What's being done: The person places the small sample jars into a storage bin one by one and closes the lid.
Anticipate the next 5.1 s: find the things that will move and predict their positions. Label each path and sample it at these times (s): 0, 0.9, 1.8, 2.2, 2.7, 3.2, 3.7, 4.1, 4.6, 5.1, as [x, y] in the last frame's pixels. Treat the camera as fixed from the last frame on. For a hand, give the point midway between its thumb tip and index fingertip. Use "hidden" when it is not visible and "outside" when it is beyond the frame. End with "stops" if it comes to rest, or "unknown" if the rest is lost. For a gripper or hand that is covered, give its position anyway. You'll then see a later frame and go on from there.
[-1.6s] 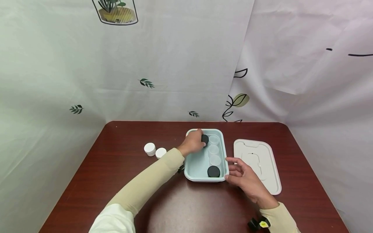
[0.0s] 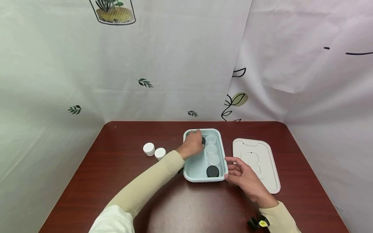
small white jar: [149, 150] [149, 150] [149, 150] [149, 150] [149, 149] [149, 149] [146, 144] [160, 139] [191, 143] [199, 149]
left hand: [199, 138] [161, 128] [136, 147] [140, 149] [145, 149] [145, 150] [142, 144] [157, 139] [188, 143] [197, 151]

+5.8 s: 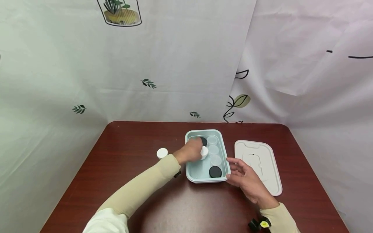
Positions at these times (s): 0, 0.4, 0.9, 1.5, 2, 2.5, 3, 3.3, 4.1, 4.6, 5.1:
small white jar: [162, 154] [162, 154] [162, 154] [162, 154] [162, 154] [162, 155] [162, 155] [162, 154] [169, 142] [191, 148] [202, 155]
left hand: [198, 152] [198, 151] [197, 149] [171, 134] [156, 143] [160, 152] [160, 156] [160, 154] [167, 142] [191, 149] [202, 158]

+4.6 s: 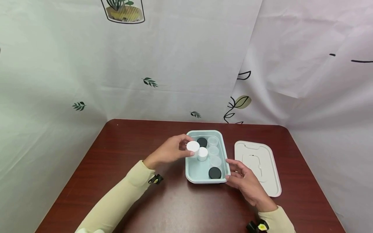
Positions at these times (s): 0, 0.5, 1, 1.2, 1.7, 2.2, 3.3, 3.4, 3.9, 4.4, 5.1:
small white jar: [193, 148] [203, 156] [205, 161] stops
left hand: [191, 150] [202, 158] [203, 164] [202, 165] [201, 168] [201, 165] [229, 160] [235, 164] [245, 177] [238, 176] [241, 176]
right hand: [224, 171] [224, 171] [224, 171] [224, 171] [224, 171] [224, 171] [240, 170] [247, 170] [278, 177] [281, 183] [287, 190]

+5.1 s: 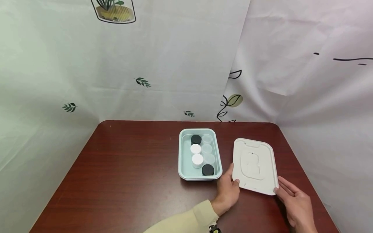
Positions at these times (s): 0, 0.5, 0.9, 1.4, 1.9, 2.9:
white storage bin lid: [255, 166] [262, 163] [255, 158] [233, 136] [210, 115] [198, 153]
left hand: [234, 173] [238, 173] [229, 169] [204, 150] [180, 122] [178, 146]
right hand: [277, 184] [287, 179] [279, 155] [255, 127] [235, 116] [210, 154]

